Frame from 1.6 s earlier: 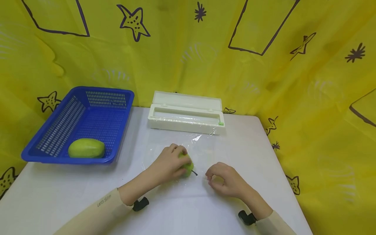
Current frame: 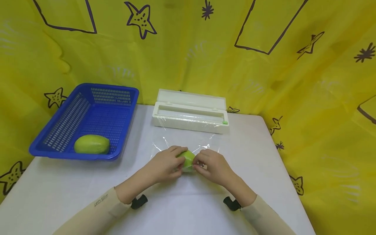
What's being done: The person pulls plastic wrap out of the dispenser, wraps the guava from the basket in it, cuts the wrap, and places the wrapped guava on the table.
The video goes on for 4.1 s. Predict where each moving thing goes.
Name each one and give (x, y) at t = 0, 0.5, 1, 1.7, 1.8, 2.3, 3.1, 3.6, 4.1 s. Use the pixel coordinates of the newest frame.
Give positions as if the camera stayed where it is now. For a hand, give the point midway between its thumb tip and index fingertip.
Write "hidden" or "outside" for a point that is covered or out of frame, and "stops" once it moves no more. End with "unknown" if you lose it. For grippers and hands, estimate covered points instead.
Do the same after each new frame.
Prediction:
left hand: (182, 170) (181, 168) (180, 167) (188, 166) (188, 163) (188, 154) (168, 156) (179, 151) (165, 148)
right hand: (196, 167) (194, 163) (193, 162) (197, 156) (199, 151) (189, 163) (186, 164) stops

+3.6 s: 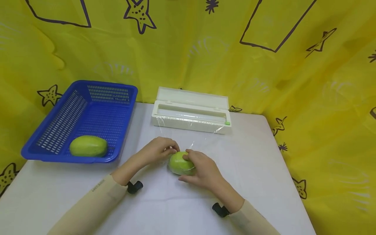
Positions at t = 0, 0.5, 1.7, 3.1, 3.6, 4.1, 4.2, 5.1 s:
green guava with stem: (182, 163) (183, 165) (188, 165) (189, 166) (189, 166) (191, 162) (191, 161) (188, 158)
left hand: (180, 153) (165, 151) (190, 157) (198, 163) (196, 161) (193, 152) (192, 150) (194, 148)
right hand: (185, 168) (186, 167) (186, 168) (198, 165) (192, 169) (193, 161) (192, 161) (192, 158)

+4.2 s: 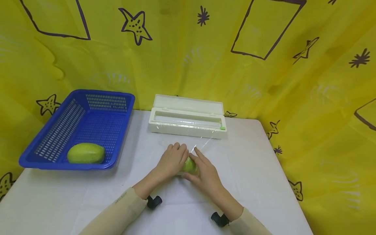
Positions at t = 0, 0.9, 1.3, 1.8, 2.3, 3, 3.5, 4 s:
green guava with stem: (187, 165) (185, 162) (183, 161) (180, 159) (182, 157) (184, 153) (184, 150) (184, 146)
left hand: (189, 154) (190, 152) (187, 146) (179, 135) (184, 158) (182, 154) (181, 148) (173, 150)
right hand: (188, 165) (189, 162) (185, 161) (187, 159) (188, 158) (189, 155) (191, 152) (190, 149)

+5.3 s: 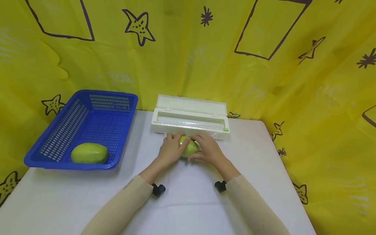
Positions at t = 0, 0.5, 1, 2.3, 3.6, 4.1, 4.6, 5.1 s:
green guava with stem: (187, 147) (187, 147) (186, 148) (186, 139) (188, 139) (187, 138) (190, 139) (191, 140)
right hand: (192, 149) (202, 150) (201, 147) (191, 142) (192, 141) (194, 142) stops

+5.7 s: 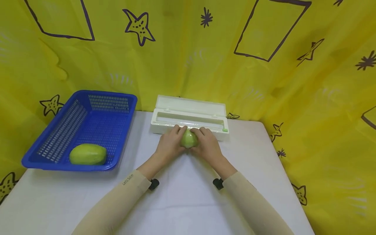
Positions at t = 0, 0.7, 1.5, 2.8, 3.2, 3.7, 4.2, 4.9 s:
right hand: (193, 141) (193, 143) (194, 140) (214, 143) (203, 141) (200, 143) (200, 146) (196, 138)

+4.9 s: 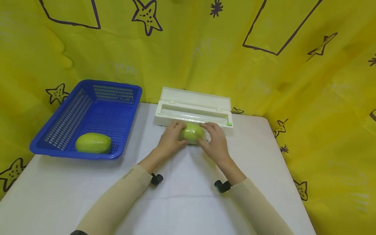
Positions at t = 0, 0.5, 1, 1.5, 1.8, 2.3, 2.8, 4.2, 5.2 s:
small green slide cutter: (229, 124) (229, 124) (229, 124) (229, 124) (229, 124) (229, 124) (229, 124) (214, 122) (207, 121)
left hand: (189, 134) (175, 137) (185, 129) (184, 127) (181, 127) (156, 119) (160, 116) stops
right hand: (200, 132) (190, 134) (190, 135) (188, 133) (190, 133) (229, 123) (233, 124) (216, 124) (209, 122)

